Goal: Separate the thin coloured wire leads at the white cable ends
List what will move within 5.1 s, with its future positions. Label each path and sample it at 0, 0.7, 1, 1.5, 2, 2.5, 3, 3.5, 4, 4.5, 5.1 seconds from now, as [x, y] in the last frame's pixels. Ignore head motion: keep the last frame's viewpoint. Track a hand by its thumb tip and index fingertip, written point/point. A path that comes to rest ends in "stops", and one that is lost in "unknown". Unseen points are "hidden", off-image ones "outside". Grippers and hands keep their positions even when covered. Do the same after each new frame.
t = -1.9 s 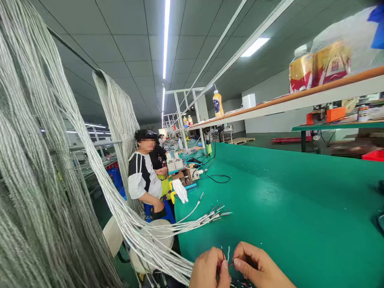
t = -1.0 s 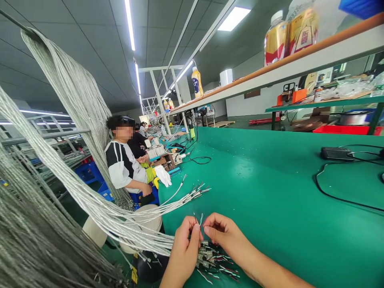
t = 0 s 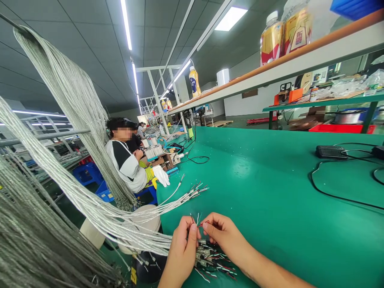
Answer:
white cable with thin coloured wire leads: [197, 225] [196, 225] [198, 226] [197, 227] [202, 228] [202, 232] [205, 235] [200, 235] [200, 233] [200, 228] [199, 226]
left hand: [194, 225]/[197, 233] [193, 226]/[196, 234] [195, 227]/[197, 236] [197, 228]/[198, 235] [202, 230]/[201, 237] [202, 232]/[202, 238] [204, 236]/[203, 241] [202, 234]/[201, 239] [199, 234]/[200, 239] [196, 229]/[198, 235] [198, 228]/[199, 235]
right hand: [201, 222]/[204, 230] [203, 222]/[205, 225] [206, 219]/[203, 210] [206, 232]/[203, 235] [208, 228]/[208, 234] [209, 232]/[205, 230] [217, 239]/[211, 235] [218, 237]/[218, 232] [222, 226]/[225, 228] [218, 219]/[216, 221] [210, 225]/[207, 228]

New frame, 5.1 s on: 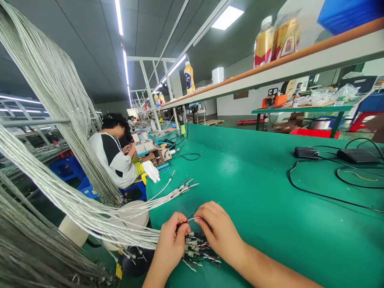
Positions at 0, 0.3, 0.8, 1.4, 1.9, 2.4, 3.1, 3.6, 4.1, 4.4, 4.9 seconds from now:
white cable with thin coloured wire leads: [188, 221] [188, 223] [186, 220] [189, 225] [188, 223] [188, 222] [188, 225] [190, 226] [191, 228] [191, 232] [193, 231]
left hand: [187, 223]/[188, 229] [187, 223]/[187, 228] [184, 223]/[185, 228] [186, 224]/[189, 230] [185, 224]/[188, 230] [184, 224]/[186, 228] [187, 226]/[185, 234] [189, 228]/[187, 237] [189, 228]/[187, 237] [192, 233]/[190, 239] [191, 232]/[192, 238]
right hand: [199, 219]/[196, 222] [199, 222]/[194, 224] [202, 211]/[202, 210] [199, 224]/[194, 227] [206, 217]/[200, 224] [204, 206]/[204, 211] [196, 213]/[199, 219] [196, 215]/[199, 220] [202, 222]/[195, 221] [200, 229]/[191, 232] [204, 230]/[199, 224]

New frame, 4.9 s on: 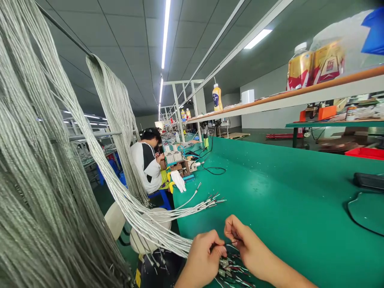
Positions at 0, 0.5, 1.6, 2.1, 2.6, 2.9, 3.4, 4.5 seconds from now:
white cable with thin coloured wire leads: [224, 245] [224, 241] [222, 237] [224, 238] [224, 232] [221, 228] [223, 230] [220, 231]
left hand: [222, 246]/[223, 252] [221, 242]/[222, 248] [221, 237]/[223, 243] [222, 235]/[223, 246] [224, 230]/[225, 236] [222, 228]/[221, 236] [224, 229]/[223, 237] [224, 231]/[223, 239]
right hand: [236, 246]/[231, 238] [238, 240]/[233, 226] [225, 235]/[226, 242] [224, 237]/[231, 246] [225, 228]/[229, 236] [230, 222]/[234, 230] [227, 227]/[226, 228] [227, 232]/[228, 236]

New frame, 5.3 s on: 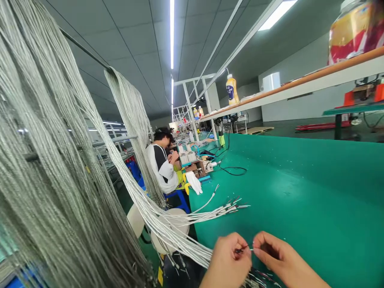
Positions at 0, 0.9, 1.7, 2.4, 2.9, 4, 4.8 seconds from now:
white cable with thin coloured wire leads: [245, 250] [247, 251] [246, 250] [246, 249] [246, 248] [250, 248] [244, 239]
right hand: [252, 247]/[255, 254] [252, 250]/[260, 260] unknown

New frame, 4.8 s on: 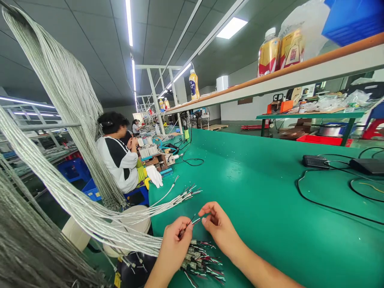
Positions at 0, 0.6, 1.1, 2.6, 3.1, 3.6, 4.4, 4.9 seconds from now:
white cable with thin coloured wire leads: [192, 222] [196, 227] [194, 232] hidden hidden [174, 218] [179, 217] [188, 219]
left hand: [192, 223]/[191, 231] [197, 228]/[196, 238] [195, 233]/[190, 243] unknown
right hand: [202, 217]/[204, 211] [199, 227]/[198, 228] [198, 231]/[209, 223] unknown

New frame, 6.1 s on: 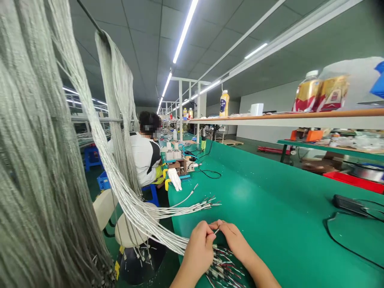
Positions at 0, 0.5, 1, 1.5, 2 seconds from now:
white cable with thin coloured wire leads: [215, 232] [207, 221] [210, 225] [196, 211] [182, 219]
left hand: [210, 234]/[211, 238] [206, 225]/[205, 230] [209, 229]/[207, 235] [195, 216]/[197, 223] [184, 220]/[183, 220]
right hand: [219, 218]/[207, 224] [220, 212]/[214, 218] [212, 224]/[213, 229] [213, 211]/[214, 216] [192, 238]/[188, 233]

